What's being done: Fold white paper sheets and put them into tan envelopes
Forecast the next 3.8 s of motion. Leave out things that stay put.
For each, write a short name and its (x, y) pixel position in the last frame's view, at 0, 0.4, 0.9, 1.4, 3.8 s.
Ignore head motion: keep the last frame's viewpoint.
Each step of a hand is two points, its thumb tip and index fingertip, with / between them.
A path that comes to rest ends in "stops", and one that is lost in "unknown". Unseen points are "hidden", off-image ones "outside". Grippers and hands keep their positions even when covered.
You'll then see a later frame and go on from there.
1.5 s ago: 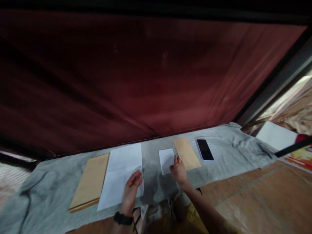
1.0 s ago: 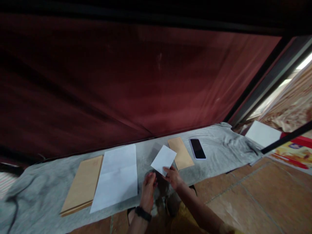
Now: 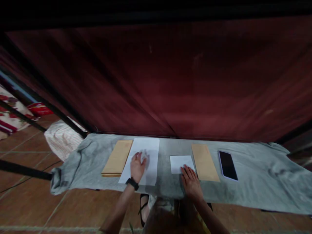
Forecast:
tan envelope: (118, 156) (120, 156) (118, 155) (120, 153) (174, 183)
left hand: (145, 159)/(143, 154) (120, 164)/(110, 161) (110, 164)/(106, 165) (132, 168)/(127, 169) (172, 196)/(178, 172)
right hand: (183, 178)/(181, 169) (183, 178)/(182, 169) (183, 178)/(181, 169) (182, 176)/(181, 168) (193, 181)/(191, 175)

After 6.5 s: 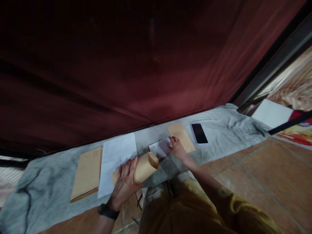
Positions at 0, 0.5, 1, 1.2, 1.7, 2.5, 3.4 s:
folded white paper: (161, 148) (160, 149) (165, 147) (168, 149) (165, 160) (163, 167) (162, 162)
tan envelope: (136, 170) (132, 174) (134, 172) (135, 171) (137, 172) (135, 174) (147, 171)
left hand: (137, 181)/(136, 159) (132, 184)/(129, 165) (135, 182)/(123, 166) (137, 181)/(124, 164) (142, 180)/(129, 163) (141, 181)/(133, 166) (148, 181)/(147, 161)
right hand: (169, 146)/(168, 139) (168, 148)/(170, 139) (170, 147)/(171, 145) (176, 149)/(175, 145) (174, 158)/(173, 154) (176, 159)/(167, 159) (165, 165)/(162, 165)

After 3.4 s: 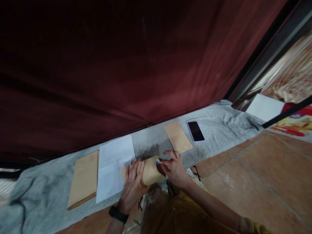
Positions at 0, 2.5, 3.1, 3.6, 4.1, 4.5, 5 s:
tan envelope: (144, 172) (152, 143) stops
left hand: (147, 182)/(144, 162) (151, 162)/(147, 155) (151, 162)/(151, 155) (152, 161)/(150, 156) (151, 162)/(152, 156) (151, 163)/(153, 157) (148, 164)/(154, 158)
right hand: (162, 165)/(159, 165) (166, 159)/(163, 155) (162, 158)/(157, 154) (161, 158)/(158, 155) stops

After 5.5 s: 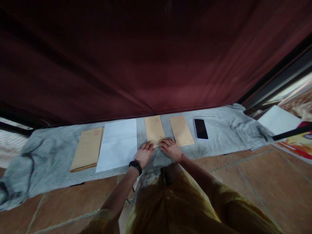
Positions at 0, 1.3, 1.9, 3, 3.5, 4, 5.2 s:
left hand: (153, 150)/(154, 146) (153, 148)/(153, 147) (152, 146)/(152, 148) (157, 154)/(160, 146) (156, 156)/(156, 147) (157, 154)/(157, 146) (157, 142)/(154, 141)

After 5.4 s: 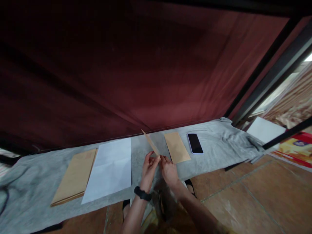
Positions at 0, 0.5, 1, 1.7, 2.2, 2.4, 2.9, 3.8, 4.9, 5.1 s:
tan envelope: (152, 144) (157, 150) (159, 148) (173, 146) (176, 146) (176, 146) (175, 142) (153, 150) stops
left hand: (157, 158)/(154, 154) (161, 166)/(159, 163) (161, 166)/(160, 162) (172, 162)/(171, 158) (172, 161)/(168, 153) (172, 161)/(169, 153) (168, 157)/(167, 155) (148, 164)/(147, 160) (154, 179)/(153, 168) (152, 179)/(152, 168)
right hand: (163, 162)/(159, 158) (163, 163)/(162, 164) unknown

